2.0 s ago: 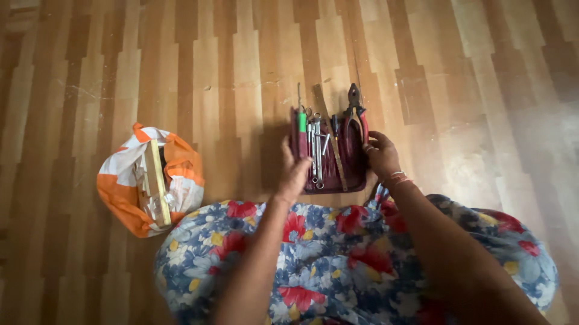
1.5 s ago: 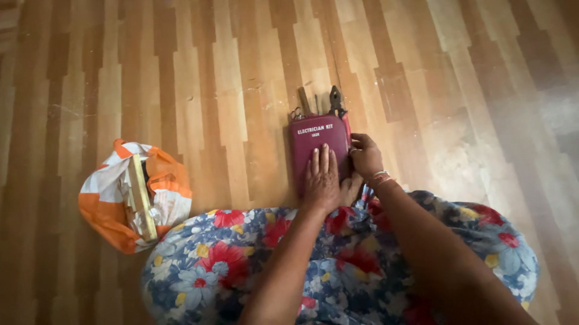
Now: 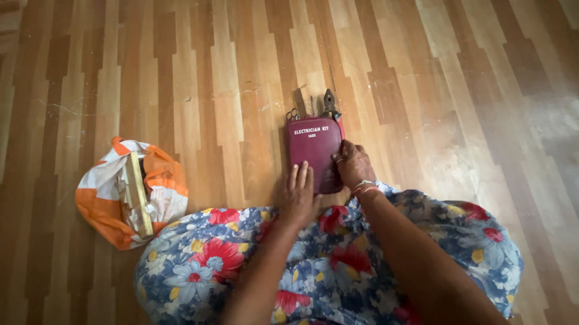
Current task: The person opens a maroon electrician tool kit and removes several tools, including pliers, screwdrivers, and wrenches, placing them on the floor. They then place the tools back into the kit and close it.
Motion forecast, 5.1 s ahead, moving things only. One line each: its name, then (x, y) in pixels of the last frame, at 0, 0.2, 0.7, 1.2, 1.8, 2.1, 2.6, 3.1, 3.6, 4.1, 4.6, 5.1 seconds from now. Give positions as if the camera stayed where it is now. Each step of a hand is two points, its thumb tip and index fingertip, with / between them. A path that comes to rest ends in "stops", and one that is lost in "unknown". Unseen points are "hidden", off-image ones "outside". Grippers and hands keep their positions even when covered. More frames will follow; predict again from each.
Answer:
left hand: (322, 195)/(310, 166) (314, 195)/(304, 163) (314, 196)/(301, 163) (314, 195)/(302, 162) (314, 195)/(302, 163) (313, 195)/(302, 163) (313, 195)/(302, 163) (312, 176)/(297, 146) (313, 166)/(302, 140) (313, 170)/(299, 144) (313, 187)/(295, 158) (313, 186)/(294, 158)
right hand: (335, 156)/(343, 141) (334, 157)/(344, 141) (335, 159)/(345, 140) (335, 158)/(345, 140) (334, 158)/(345, 140) (335, 158)/(345, 140) (335, 159)/(345, 140) (327, 155)/(337, 129) (317, 163)/(325, 137) (318, 166)/(330, 140) (304, 167)/(298, 141) (302, 137)/(312, 110)

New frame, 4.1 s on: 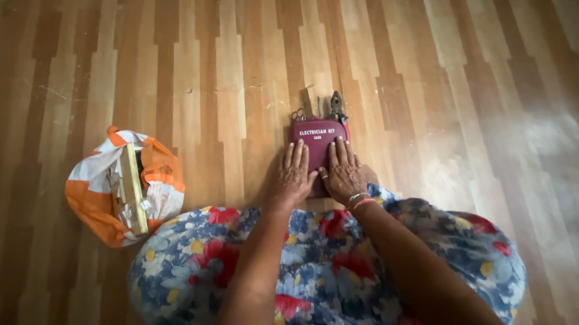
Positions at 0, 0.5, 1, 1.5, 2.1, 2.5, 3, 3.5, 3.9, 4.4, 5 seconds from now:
maroon electrician tool kit: (319, 159) (319, 159) (319, 159) (321, 153) (324, 151) (305, 154) (294, 157) stops
red-handled pliers: (339, 114) (339, 114) (339, 114) (339, 114) (339, 114) (339, 114) (339, 114) (339, 114) (339, 114) (337, 117) (352, 88)
left hand: (317, 171)/(304, 144) (316, 189)/(299, 159) (315, 188)/(298, 159) (315, 188)/(299, 159) (288, 138)/(310, 149) (266, 134)/(273, 139) (246, 147)/(234, 133) (250, 158)/(234, 139) (269, 160)/(251, 134) (301, 197)/(295, 164) (301, 197)/(295, 164)
right hand: (322, 168)/(335, 142) (308, 168)/(303, 142) (307, 138)/(319, 110) (318, 159)/(344, 139) (298, 146)/(303, 126) (289, 153)/(286, 139) (319, 164)/(331, 140) (319, 165)/(332, 140) (328, 153)/(344, 133) (340, 137)/(349, 135) (356, 112)/(361, 111)

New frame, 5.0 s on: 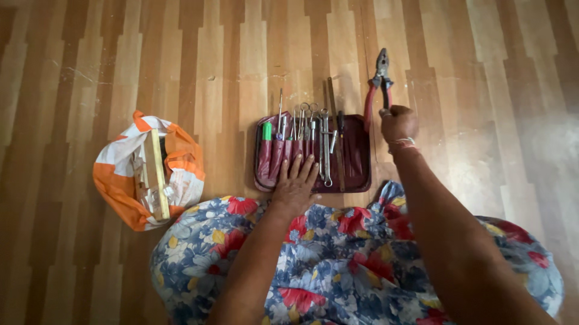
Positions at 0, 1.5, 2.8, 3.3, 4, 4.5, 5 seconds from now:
red-handled pliers: (380, 87) (403, 126) stops
black and yellow screwdriver: (340, 125) (350, 100) (380, 143) stops
hacksaw blade: (337, 135) (337, 135) (338, 133) (384, 133) stops
long steel wrench: (326, 148) (326, 148) (326, 148) (326, 148) (328, 149) (339, 141) (397, 144)
left hand: (320, 197)/(316, 163) (320, 198)/(315, 163) (328, 189)/(315, 160) stops
right hand: (382, 111)/(388, 111) (349, 103)/(353, 108) (347, 157)/(351, 156) (388, 158)/(391, 155) (326, 149)/(343, 147) (340, 144)/(349, 143) (394, 137)/(398, 139)

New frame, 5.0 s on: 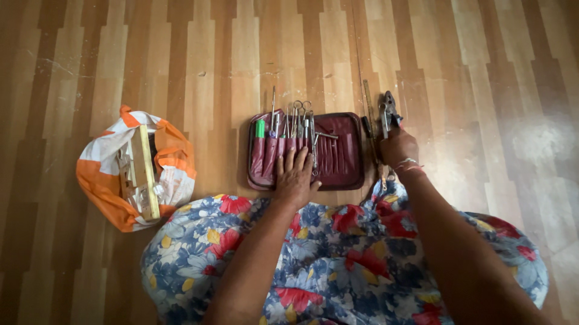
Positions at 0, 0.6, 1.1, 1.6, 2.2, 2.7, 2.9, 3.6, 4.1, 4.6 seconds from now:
small steel bolt: (327, 135) (325, 135) (375, 130) (375, 130) (375, 130) (375, 130) (375, 130) (375, 130) hidden hidden
shorter steel wrench: (314, 144) (314, 144) (314, 144) (313, 136) (390, 116) (395, 124) (398, 128) stops
small silver-tipped tool: (307, 128) (307, 128) (307, 128) (307, 128) (307, 128) (307, 128) (307, 128) (307, 119) (377, 107) hidden
right hand: (384, 133)/(388, 136) (336, 136)/(335, 124) (385, 138)/(389, 142) (317, 149)/(326, 150) (383, 122)/(390, 132) (362, 122)/(365, 117) (314, 130)/(321, 129) (305, 122)/(313, 123) (372, 109)/(377, 114) (358, 142)/(368, 127)

